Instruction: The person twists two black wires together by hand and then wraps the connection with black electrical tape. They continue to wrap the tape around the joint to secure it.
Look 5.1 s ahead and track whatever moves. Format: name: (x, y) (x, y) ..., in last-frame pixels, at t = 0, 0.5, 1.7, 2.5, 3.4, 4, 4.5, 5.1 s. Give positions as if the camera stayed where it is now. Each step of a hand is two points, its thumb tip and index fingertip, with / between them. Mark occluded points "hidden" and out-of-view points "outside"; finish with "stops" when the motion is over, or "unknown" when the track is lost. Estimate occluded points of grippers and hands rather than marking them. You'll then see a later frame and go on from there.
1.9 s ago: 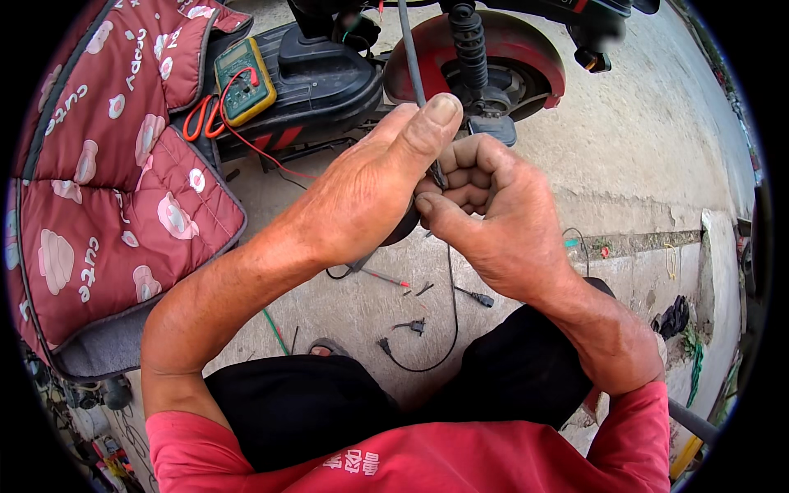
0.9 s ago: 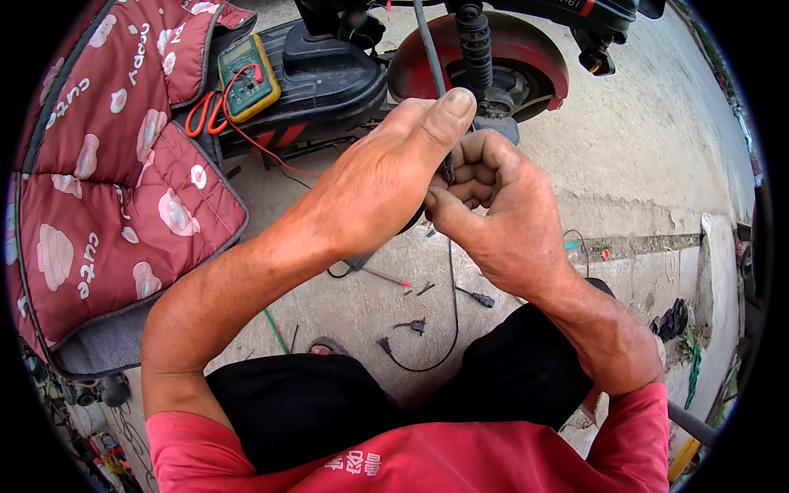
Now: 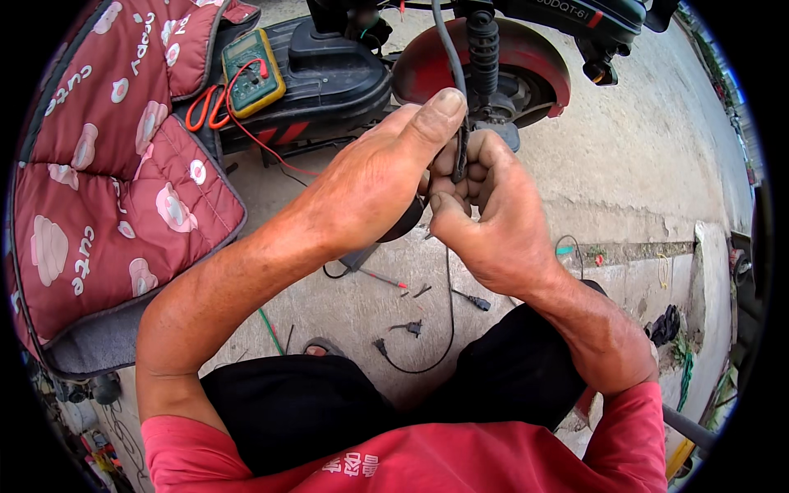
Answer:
black electrical tape roll: (404, 222) (418, 224) (418, 231) (400, 214) (406, 222) (409, 228) (404, 228) (408, 223)
gray cable with spliced end: (456, 71) (456, 66) (459, 72) (473, 68) (456, 72) (466, 71) (448, 68) (462, 70)
left hand: (443, 96)/(451, 140) (468, 91)/(463, 148) (468, 102)/(463, 136) (422, 80)/(440, 115) (471, 126)/(459, 152) (467, 104)/(449, 141) (450, 98)/(440, 121) (454, 104)/(440, 148)
right hand: (438, 198)/(446, 173) (441, 193)/(454, 173) (443, 201)/(460, 183) (436, 193)/(446, 166) (421, 191)/(426, 165) (428, 198)/(443, 169) (428, 202)/(443, 178) (432, 193)/(451, 172)

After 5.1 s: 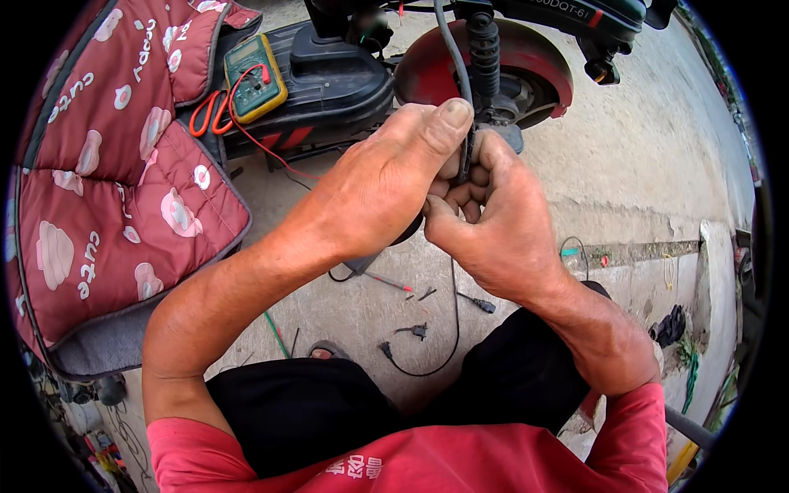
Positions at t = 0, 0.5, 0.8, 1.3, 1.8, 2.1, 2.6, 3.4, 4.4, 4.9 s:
black electrical tape roll: (411, 228) (409, 242) (394, 244) (396, 225) (368, 202) (381, 191) (394, 197) (403, 200) (480, 184) (471, 176)
gray cable with spliced end: (462, 74) (447, 75) (456, 76) (468, 85) (464, 84) (448, 91) (435, 90) (425, 87) (420, 71) (413, 69)
black charger wire: hidden hidden hidden (448, 150) (419, 231) (420, 242) (423, 247) hidden (427, 243) (424, 241)
left hand: (455, 109)/(442, 153) (454, 109)/(451, 137) (465, 142)/(458, 155) (410, 264)/(416, 209) (400, 210)/(404, 206) (413, 181)/(416, 182) (432, 189)/(430, 192) (439, 218)/(421, 182) (462, 202)/(439, 174) (476, 189)/(453, 163)
right hand: (435, 198)/(453, 177) (438, 204)/(444, 176) (445, 204)/(451, 172) (451, 214)/(456, 187) (451, 212)/(447, 178) (468, 200)/(449, 186) (456, 201)/(450, 191) (454, 192)/(449, 181) (441, 203)/(438, 196) (437, 201)/(429, 199)

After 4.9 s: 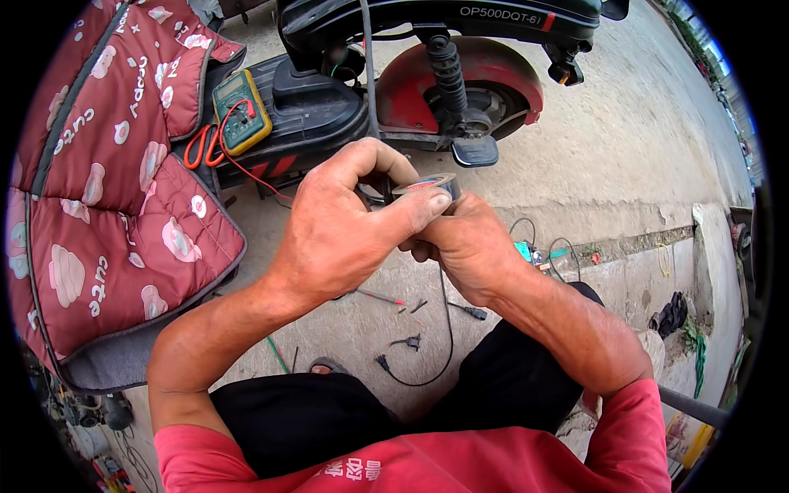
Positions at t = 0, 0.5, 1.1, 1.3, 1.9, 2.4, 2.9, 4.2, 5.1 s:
black electrical tape roll: (428, 190) (430, 188) (440, 183) (442, 184) (423, 176) (433, 178) (418, 172) (396, 176) (394, 169)
gray cable with spliced end: (371, 99) (369, 101) (390, 102) (403, 104) (394, 112) (399, 113) (391, 112) (382, 113) (379, 110)
black charger wire: (393, 251) (390, 249) (391, 256) (390, 259) (392, 264) (394, 264) (392, 253) (387, 235) (385, 218)
left hand: (431, 201)/(412, 180) (409, 206)/(398, 151) (387, 202)/(409, 171) (389, 212)/(421, 178) (392, 208)/(404, 195) (394, 209)/(415, 200) (387, 201)/(399, 188) (377, 187)/(370, 193) (386, 181)/(375, 189)
right hand: (402, 215)/(396, 214) (404, 207)/(398, 216) (421, 210)/(395, 212) (425, 208)/(393, 208) (424, 211)/(393, 224) (428, 210)/(391, 225) (420, 210)/(408, 233) (416, 214)/(410, 222) (418, 204)/(408, 209)

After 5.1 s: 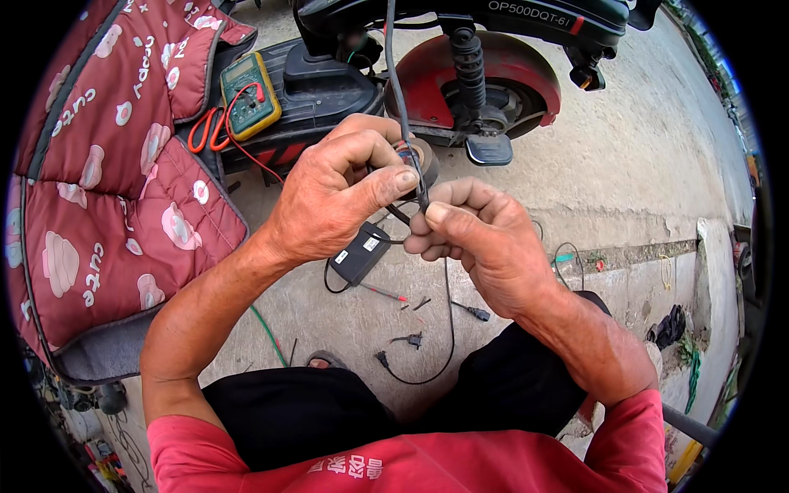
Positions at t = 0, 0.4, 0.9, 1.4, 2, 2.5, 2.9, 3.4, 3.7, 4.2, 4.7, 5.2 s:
black electrical tape roll: (413, 165) (410, 161) (414, 165) (420, 159) (404, 182) (403, 190) (391, 188) (396, 193) (399, 192) (405, 184) (438, 168) (460, 170)
gray cable with spliced end: (401, 101) (398, 100) (402, 95) (415, 93) (414, 94) (413, 100) (417, 103) (427, 105) (428, 106) (423, 103) (425, 95) (429, 92)
black charger wire: (401, 217) (403, 218) (416, 226) (419, 225) (420, 244) (424, 246) (425, 241) (426, 241) (426, 240) (430, 241) (439, 240) (442, 237)
left hand: (405, 178)/(391, 184) (408, 181)/(389, 183) (391, 200)/(399, 173) (387, 172)/(377, 154) (368, 190)/(381, 161) (401, 222)/(380, 204) (402, 206)/(407, 175) (405, 199)/(417, 171) (409, 202)/(420, 170) (418, 201)/(417, 168) (426, 195)/(426, 170) (442, 182)/(446, 153)
right hand: (438, 204)/(425, 208) (430, 201)/(427, 206) (443, 190)/(444, 196) (452, 184)/(450, 190) (439, 195)/(441, 197) (434, 205)/(442, 209) (432, 204)/(444, 208) (432, 205)/(442, 189) (432, 208)/(445, 179) (443, 201)/(451, 176) (444, 192)/(449, 175) (445, 190)/(449, 174)

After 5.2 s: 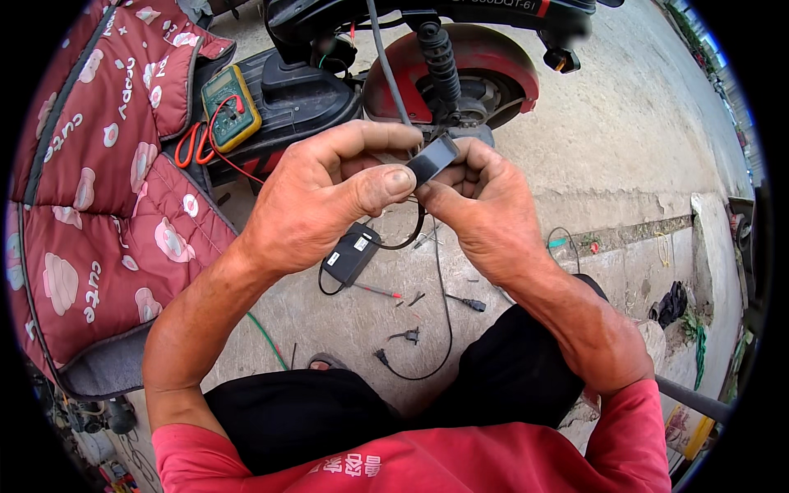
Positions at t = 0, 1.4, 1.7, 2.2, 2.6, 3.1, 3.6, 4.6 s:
black electrical tape roll: (430, 161) (418, 194) (420, 203) (466, 161) (458, 148) (458, 140) (443, 129) hidden
gray cable with spliced end: (393, 89) (396, 78) (397, 78) (397, 80) (394, 83) (397, 80) (387, 76) (411, 54)
black charger wire: (418, 228) (400, 241) (388, 235) (411, 212) (414, 216) (422, 209) (402, 196) hidden
left hand: (408, 174)/(415, 146) (405, 143)/(414, 164) (423, 147)/(413, 165) (415, 135)/(420, 155) (413, 137)/(416, 146) (416, 130)/(419, 139) (409, 115)/(408, 136) (434, 97)/(431, 115)
right hand: (418, 182)/(422, 166) (428, 194)/(431, 169) (436, 198)/(438, 168) (462, 163)/(432, 165) (453, 156)/(419, 167) (446, 154)/(431, 165) (431, 169)/(452, 154) (432, 123)/(441, 107)

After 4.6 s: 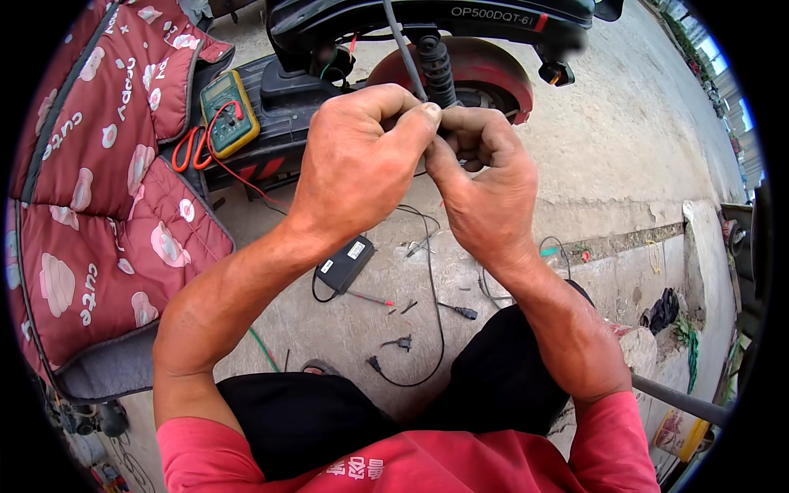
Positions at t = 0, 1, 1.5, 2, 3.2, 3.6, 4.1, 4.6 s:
black electrical tape roll: hidden (418, 155) (421, 139) (418, 136) (393, 145) (386, 161) (383, 178) (377, 177)
gray cable with spliced end: (411, 68) (403, 81) (407, 74) (409, 72) (378, 39) (374, 59) (380, 85) (373, 91)
black charger wire: hidden (410, 223) (410, 205) (403, 201) (406, 211) (419, 222) (422, 230) (423, 228)
left hand: (433, 112)/(428, 129) (424, 178)/(421, 135) (407, 158)/(411, 130) (387, 142)/(392, 122) (377, 170)/(394, 150) (372, 193)/(370, 160) (369, 208)/(371, 177) (359, 213)/(362, 183)
right hand: (429, 137)/(438, 121) (437, 143)/(435, 129) (441, 132)/(441, 117) (448, 133)/(442, 115) (424, 128)/(411, 117) (419, 147)/(410, 137) (427, 162)/(424, 158) (422, 163)/(417, 163)

